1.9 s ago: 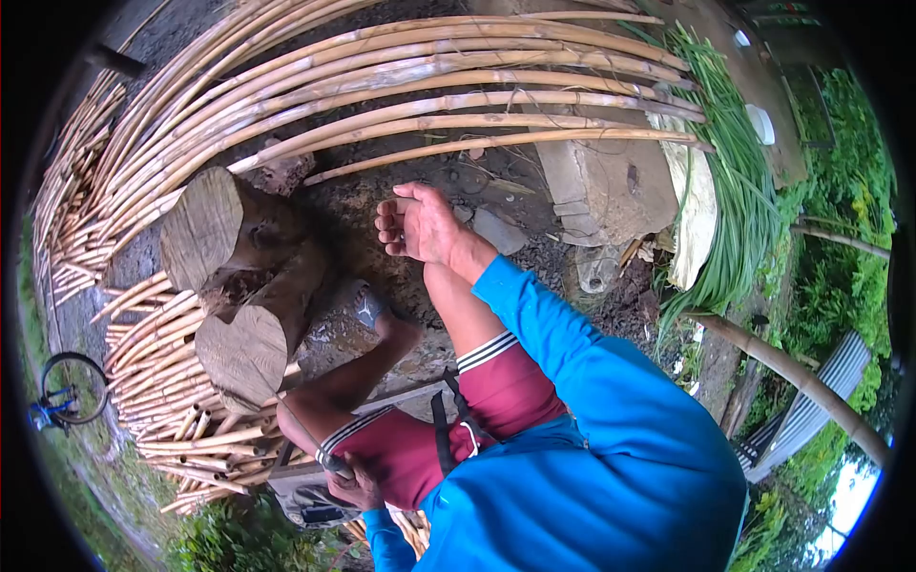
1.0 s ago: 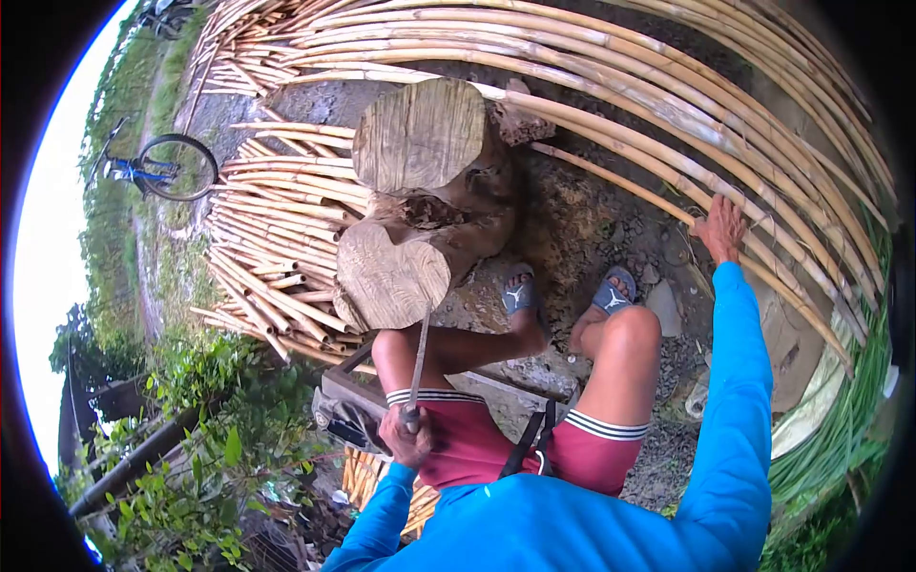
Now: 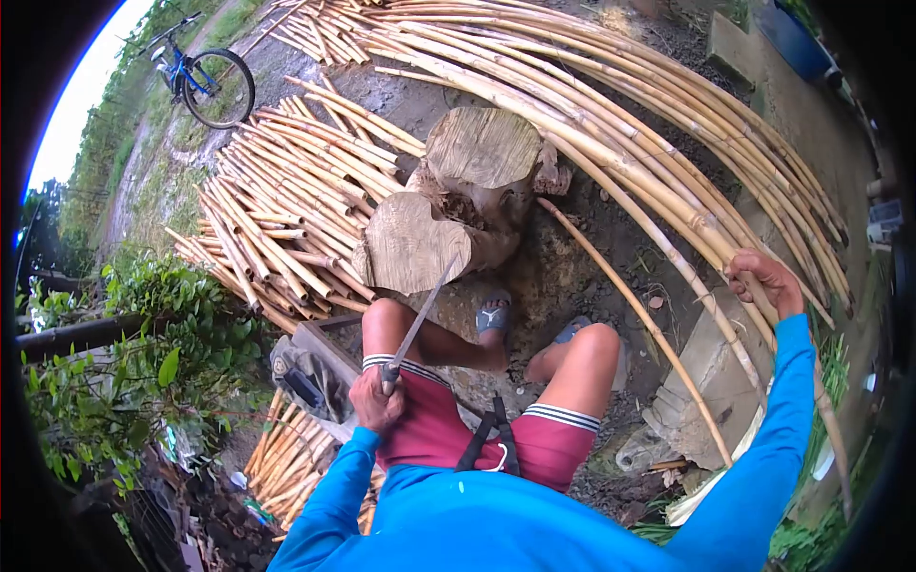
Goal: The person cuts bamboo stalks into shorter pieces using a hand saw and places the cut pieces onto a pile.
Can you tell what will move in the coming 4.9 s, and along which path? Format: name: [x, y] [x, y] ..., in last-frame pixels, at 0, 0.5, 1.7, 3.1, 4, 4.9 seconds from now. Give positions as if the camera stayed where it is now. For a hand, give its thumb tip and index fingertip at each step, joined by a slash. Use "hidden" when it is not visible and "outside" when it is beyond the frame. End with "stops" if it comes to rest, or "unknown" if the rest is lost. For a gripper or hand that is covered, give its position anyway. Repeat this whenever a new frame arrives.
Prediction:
hand saw with wooden handle: [411, 333] [407, 327] [523, 165] [570, 211] [613, 257] [475, 244]
long thick bamboo stalk: [644, 182] [636, 200] [683, 277] [619, 331] [628, 321] [537, 321]
left hand: [398, 382]/[386, 378] [396, 375]/[385, 370] [554, 183]/[572, 180] [592, 253]/[598, 250] [627, 334]/[628, 323] [509, 316]/[509, 302]
right hand: [735, 267]/[732, 270] [772, 377]/[770, 369] [788, 491]/[806, 484] [619, 560]/[627, 563] [666, 570]/outside outside

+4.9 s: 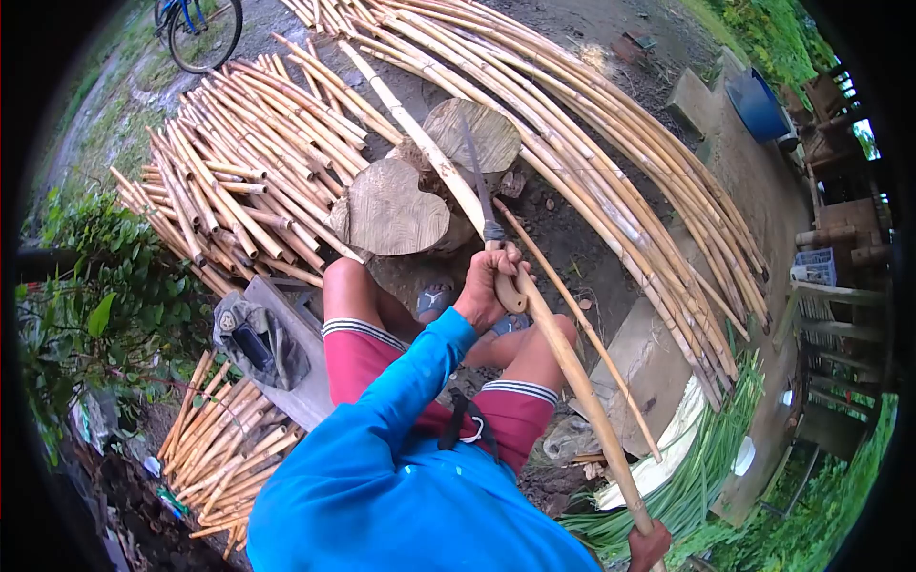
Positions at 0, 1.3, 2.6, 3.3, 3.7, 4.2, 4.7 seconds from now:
hand saw with wooden handle: [487, 207] [618, 346] [391, 251] [310, 277] [307, 235] [315, 245] [314, 244]
long thick bamboo stalk: [524, 283] [549, 252] [728, 302] [591, 305] [517, 282] [473, 230] [497, 247]
left hand: [508, 273]/[507, 262] [594, 417]/[603, 409] [424, 300]/[422, 295] [336, 284]/[345, 286] [349, 274]/[349, 279] [347, 273]/[348, 271] [341, 269]/[341, 266]
right hand: [639, 529]/[648, 529] [608, 481]/[618, 480] outside [613, 340]/[629, 338] [504, 282]/[519, 273] [485, 243]/[497, 233] [529, 258]/[532, 260]

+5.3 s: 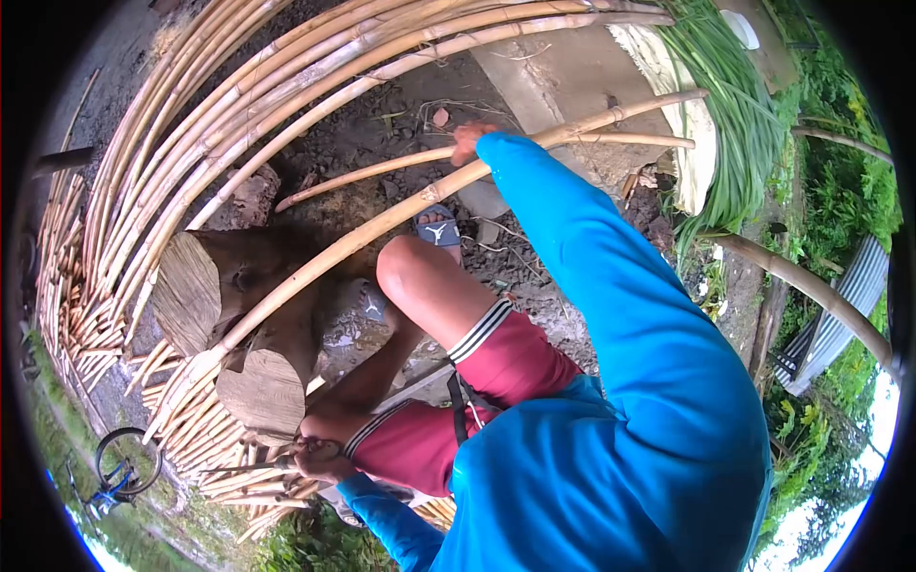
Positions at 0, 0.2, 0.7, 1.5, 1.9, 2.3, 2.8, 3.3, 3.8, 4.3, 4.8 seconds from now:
hand saw with wooden handle: [281, 449] [271, 461] [270, 464] [258, 468] [271, 464] [267, 467] [263, 460] [277, 464] [310, 362] [294, 356] [279, 337]
long thick bamboo stalk: [386, 222] [386, 222] [386, 222] [386, 222] [386, 222] [386, 222] [386, 222] [371, 233] [328, 248] stops
short thin bamboo stick: [472, 147] [470, 149] [487, 164] [353, 109] [225, 78] [465, 144] [512, 151] [472, 167] [459, 164] [467, 158] [464, 156]
left hand: [299, 449]/[303, 445] [302, 446]/[302, 443] [303, 446]/[311, 444] [300, 452]/[302, 447] [299, 448]/[303, 443] [301, 448]/[305, 443] [303, 443]/[309, 440] [326, 444]/[322, 443] [360, 396]/[358, 397] [330, 386]/[332, 390] [312, 363]/[316, 368]
right hand: [460, 161]/[461, 147] [453, 158]/[457, 144] [451, 188]/[446, 170] [413, 156]/[414, 154] [184, 158]/[274, 105] [472, 141]/[521, 139] [545, 134]/[579, 142] [533, 138]/[560, 139] [529, 133]/[552, 134] stops

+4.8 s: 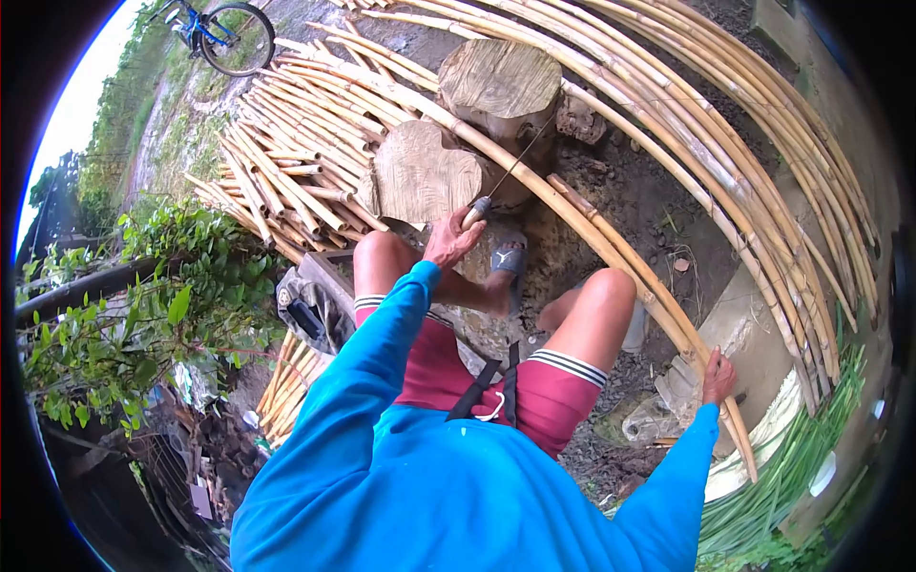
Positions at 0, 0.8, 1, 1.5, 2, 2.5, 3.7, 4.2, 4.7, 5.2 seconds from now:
hand saw with wooden handle: [498, 186] [513, 190] [515, 191] [528, 204] [518, 186] [520, 187] [519, 190] [521, 188] [549, 202] [555, 211]
long thick bamboo stalk: [558, 204] [574, 219] [575, 220] [574, 216] [569, 211] [566, 208] [559, 204] [537, 185] [582, 205] [588, 231]
short thin bamboo stick: [668, 300] [668, 307] [670, 305] [679, 308] [688, 321] [691, 318] [708, 313] [702, 294] stops
left hand: [484, 226]/[472, 229] [508, 230]/[498, 239] [510, 234]/[500, 243] [516, 254]/[510, 259] [503, 231]/[493, 235] [502, 229]/[491, 236] [503, 232]/[494, 238] [503, 229]/[491, 234] [530, 250]/[523, 251] [530, 258]/[514, 262]
right hand: [714, 348]/[714, 360] [695, 372]/[716, 366] [697, 374]/[717, 365] [708, 379]/[729, 363] [708, 376]/[728, 365] [704, 378]/[724, 370] [723, 342]/[736, 345] [552, 186]/[560, 195] [578, 198]/[589, 222] [582, 218]/[593, 240]

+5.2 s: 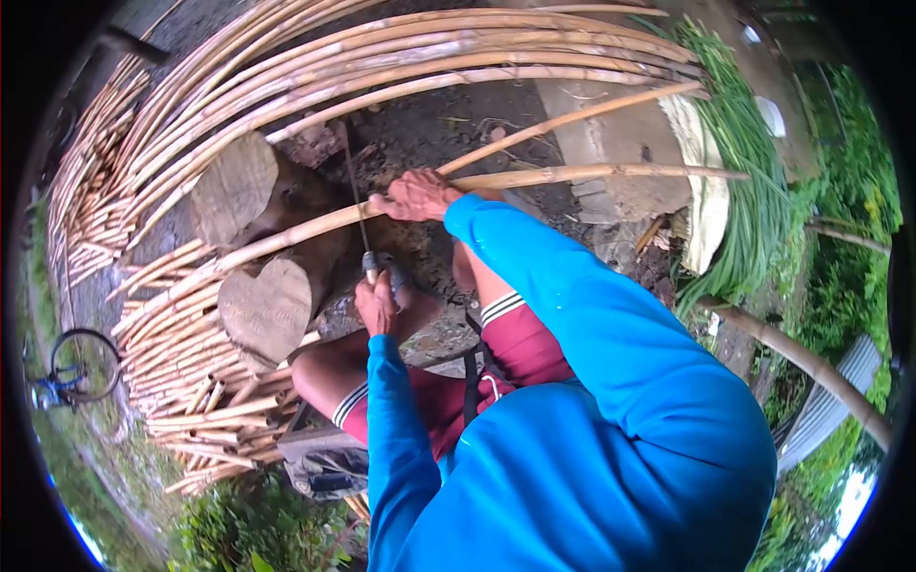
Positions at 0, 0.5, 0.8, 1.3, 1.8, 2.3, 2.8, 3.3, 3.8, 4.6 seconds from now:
hand saw with wooden handle: [361, 222] [368, 235] [378, 268] [364, 221] [361, 221] [362, 222] [361, 208] [368, 244] [374, 276] [372, 273]
long thick bamboo stalk: [394, 204] [375, 207] stops
left hand: [383, 270]/[381, 284] [384, 281]/[382, 297] [395, 310]/[389, 319] [381, 273]/[378, 275] [382, 267]/[380, 274] [380, 273]/[381, 285] [381, 257]/[381, 270] [389, 297]/[387, 308] [394, 327]/[393, 329] [391, 323]/[391, 325]
right hand: [376, 204]/[404, 205] [364, 208]/[392, 206] [361, 207]/[389, 206] [395, 215]/[405, 197] [395, 214]/[406, 196] [399, 208]/[407, 196] stops

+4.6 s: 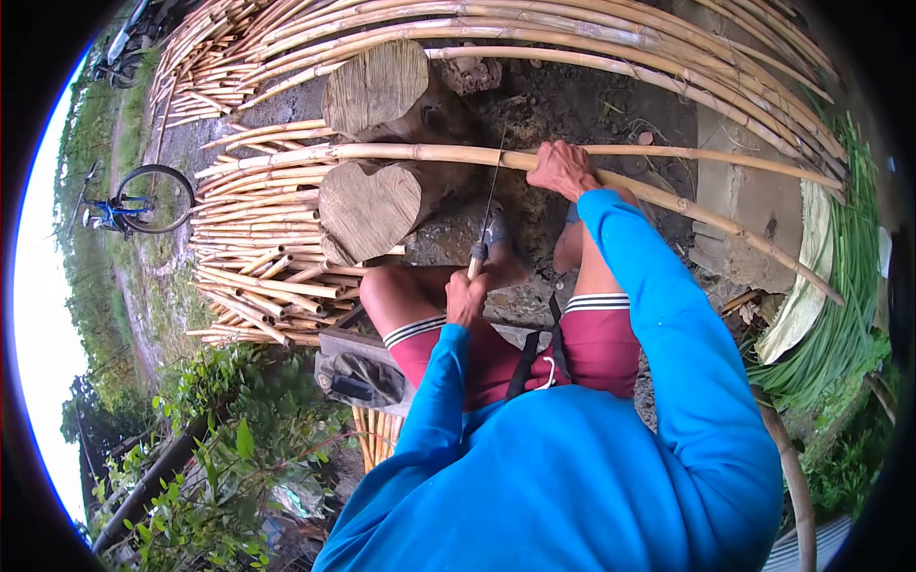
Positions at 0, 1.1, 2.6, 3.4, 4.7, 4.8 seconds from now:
hand saw with wooden handle: [487, 217] [492, 217] [499, 154] [506, 146] [508, 150] [507, 165]
left hand: [485, 271]/[483, 272] [494, 269]/[483, 270] [495, 206]/[492, 211] [507, 198]/[497, 202] [509, 229]/[500, 221] [501, 233]/[504, 221]

